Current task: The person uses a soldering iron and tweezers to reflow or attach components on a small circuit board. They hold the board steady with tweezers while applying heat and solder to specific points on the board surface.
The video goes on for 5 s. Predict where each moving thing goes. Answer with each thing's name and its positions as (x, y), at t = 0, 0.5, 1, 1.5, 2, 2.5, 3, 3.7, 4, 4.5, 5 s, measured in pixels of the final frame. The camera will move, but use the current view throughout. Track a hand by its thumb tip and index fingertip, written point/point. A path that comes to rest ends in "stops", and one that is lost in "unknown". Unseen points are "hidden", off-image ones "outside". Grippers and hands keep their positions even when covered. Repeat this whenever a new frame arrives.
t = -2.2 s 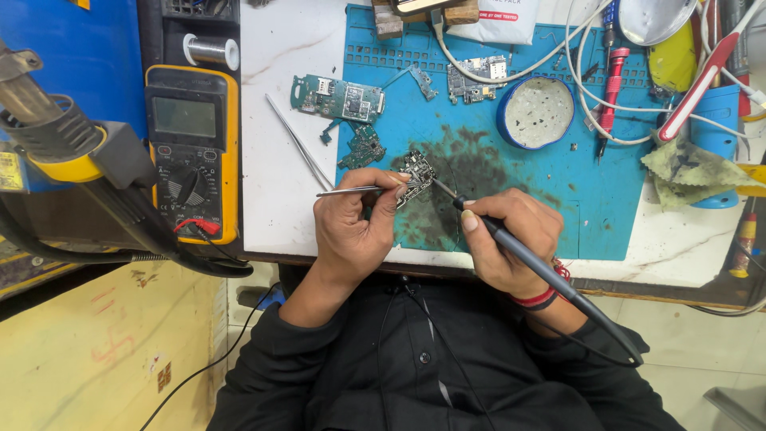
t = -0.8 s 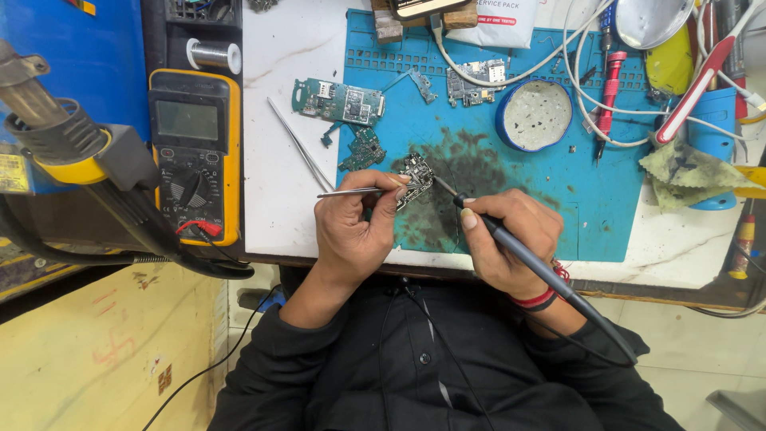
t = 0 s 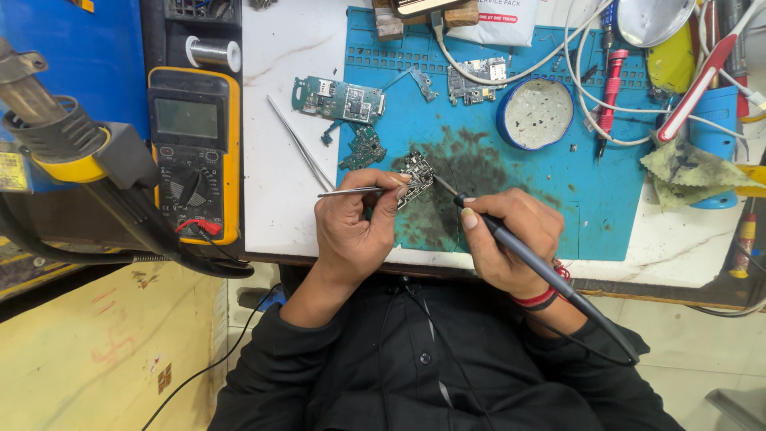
soldering iron: (517, 248) (518, 249) (519, 249) (519, 250) (518, 250) (516, 248) (505, 228) (499, 220) (513, 219) (514, 228) (511, 230)
metal tweezers: (359, 192) (360, 190) (360, 189) (359, 191) (358, 192) (357, 188) (349, 175) (342, 163) (342, 161) (364, 169) (370, 172)
small dark circuit board: (413, 176) (413, 176) (413, 176) (413, 177) (413, 178) (412, 176) (411, 168) (406, 160) (408, 165) (415, 168) (416, 171)
left hand: (399, 184)/(394, 181) (399, 184)/(394, 181) (399, 184)/(394, 181) (399, 185)/(394, 182) (398, 186)/(393, 183) (397, 183)/(390, 181) (393, 173)/(386, 165) (386, 161)/(376, 152) (388, 161)/(380, 153) (404, 165)/(395, 160) (410, 168)/(401, 163)
right hand: (468, 208)/(474, 205) (468, 207)/(474, 203) (469, 207)/(473, 204) (468, 208)/(474, 205) (468, 210)/(473, 206) (469, 207)/(475, 203) (459, 193)/(475, 177) (454, 182)/(468, 158) (460, 191)/(477, 171) (474, 196)/(480, 193) (471, 201)/(477, 198)

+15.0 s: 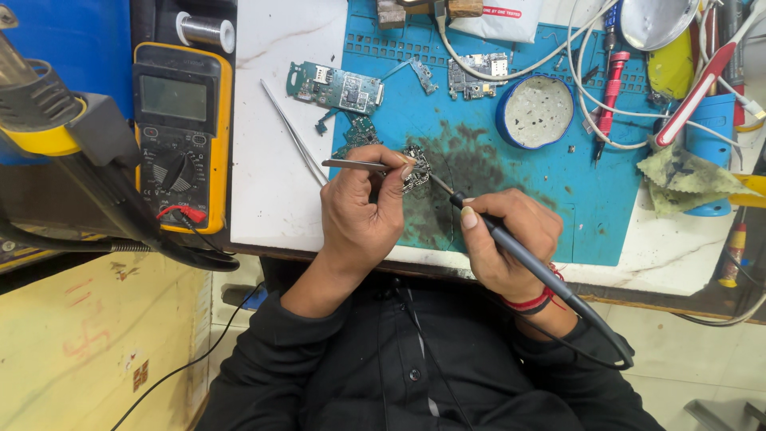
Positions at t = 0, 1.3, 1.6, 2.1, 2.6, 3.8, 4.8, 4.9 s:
soldering iron: (510, 244) (510, 244) (509, 244) (512, 239) (504, 244) (515, 209) (501, 229) (501, 229)
metal tweezers: (364, 166) (363, 166) (362, 167) (365, 165) (361, 177) (355, 136) (364, 153) (364, 155)
left hand: (406, 164)/(397, 158) (406, 165)/(397, 159) (405, 165)/(396, 159) (407, 166)/(398, 158) (401, 180)/(391, 168) (393, 139)/(387, 134) (400, 154)/(396, 153) (400, 154)/(396, 153)
right hand: (467, 206)/(474, 205) (468, 206)/(475, 206) (466, 206)/(473, 206) (475, 202)/(485, 193) (474, 206)/(489, 190) (476, 175)/(480, 170) (460, 195)/(462, 194) (460, 196)/(464, 193)

